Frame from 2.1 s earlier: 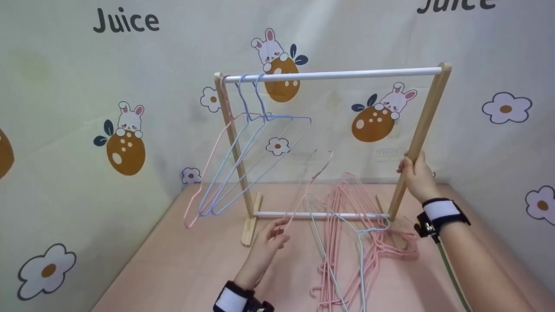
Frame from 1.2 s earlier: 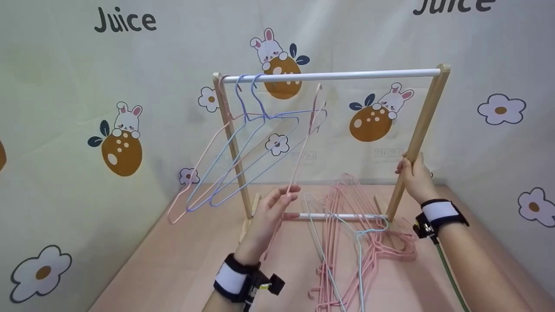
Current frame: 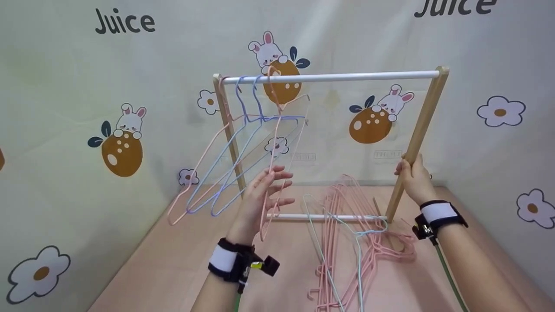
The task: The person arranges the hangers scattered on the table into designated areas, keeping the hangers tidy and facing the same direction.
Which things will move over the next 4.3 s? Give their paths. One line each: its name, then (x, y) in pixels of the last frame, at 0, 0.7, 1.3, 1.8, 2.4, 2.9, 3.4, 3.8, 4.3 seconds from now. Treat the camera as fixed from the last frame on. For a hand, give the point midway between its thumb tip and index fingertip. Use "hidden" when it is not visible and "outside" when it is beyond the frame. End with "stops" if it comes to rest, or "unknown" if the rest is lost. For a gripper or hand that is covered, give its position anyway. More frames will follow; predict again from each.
mint green hanger: (339, 247) (339, 247) (339, 247) (339, 247) (339, 247) (339, 247) (339, 247) (345, 242) (354, 238)
left hand: (277, 174) (282, 179) (275, 183) (268, 189) (289, 212) (343, 263) (366, 296) (363, 299) (355, 303)

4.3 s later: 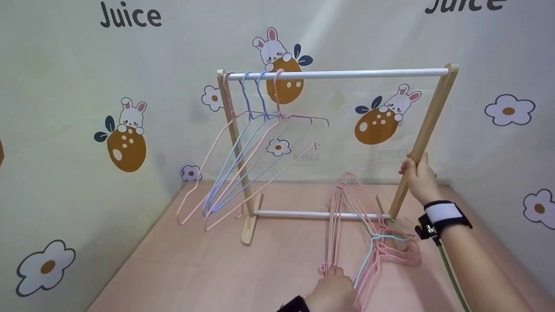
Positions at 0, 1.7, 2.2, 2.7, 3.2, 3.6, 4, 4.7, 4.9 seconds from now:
pink hanger: hidden (352, 242) (350, 236) (352, 237) (356, 236) (359, 227) (357, 219) (349, 211) (347, 210)
mint green hanger: (351, 240) (346, 242) (344, 238) (346, 240) (345, 240) (342, 236) (338, 234) (329, 250) (329, 256)
left hand: (348, 308) (348, 309) (345, 292) (345, 294) (348, 292) (350, 283) (343, 268) (330, 253) (323, 249)

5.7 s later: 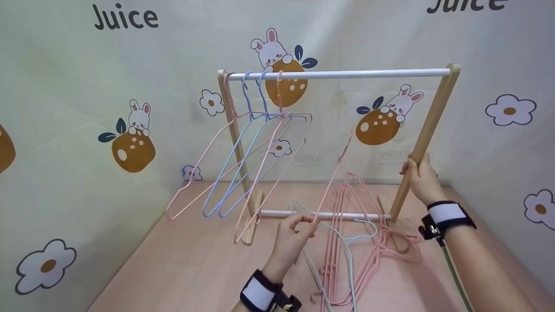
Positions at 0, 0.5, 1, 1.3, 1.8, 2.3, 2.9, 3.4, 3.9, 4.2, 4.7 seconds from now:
pink hanger: (328, 191) (322, 172) (319, 160) (315, 161) (311, 163) (305, 166) (305, 166) (302, 165) stops
left hand: (315, 225) (310, 219) (305, 213) (298, 210) (296, 210) (295, 213) (295, 210) (291, 205) (290, 204) (304, 225) (349, 281)

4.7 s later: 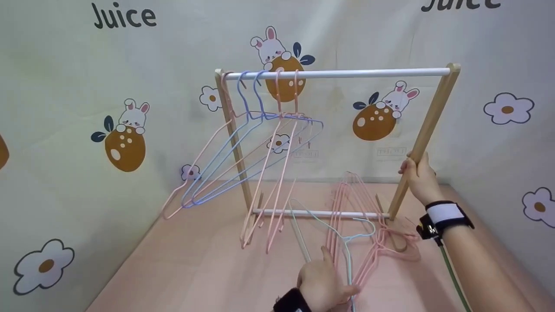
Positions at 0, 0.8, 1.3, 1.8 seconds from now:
mint green hanger: (327, 250) (326, 241) (329, 229) hidden
left hand: (339, 270) (334, 280) (323, 258) unknown

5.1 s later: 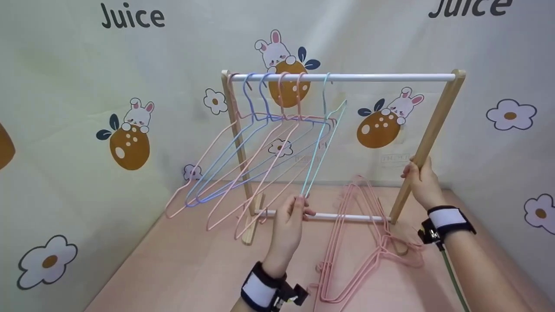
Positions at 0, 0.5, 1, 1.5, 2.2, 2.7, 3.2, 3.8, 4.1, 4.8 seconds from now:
pink hanger: (355, 246) (355, 246) (355, 246) (355, 246) (355, 246) (355, 246) (354, 242) (354, 241) (351, 237) (348, 231)
left hand: (302, 204) (308, 201) (316, 208) (327, 222) (345, 273) (344, 284) (345, 283) (345, 281) (343, 274) (337, 262)

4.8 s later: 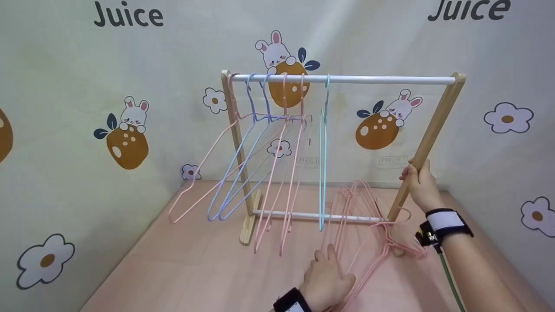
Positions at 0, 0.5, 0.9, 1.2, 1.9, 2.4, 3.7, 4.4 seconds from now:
pink hanger: (349, 232) (351, 226) (355, 218) (363, 209) (362, 195) (362, 182) (358, 162) (341, 159)
left hand: (336, 263) (337, 256) (342, 249) (351, 244) (349, 234) (351, 227) (331, 200) (317, 193)

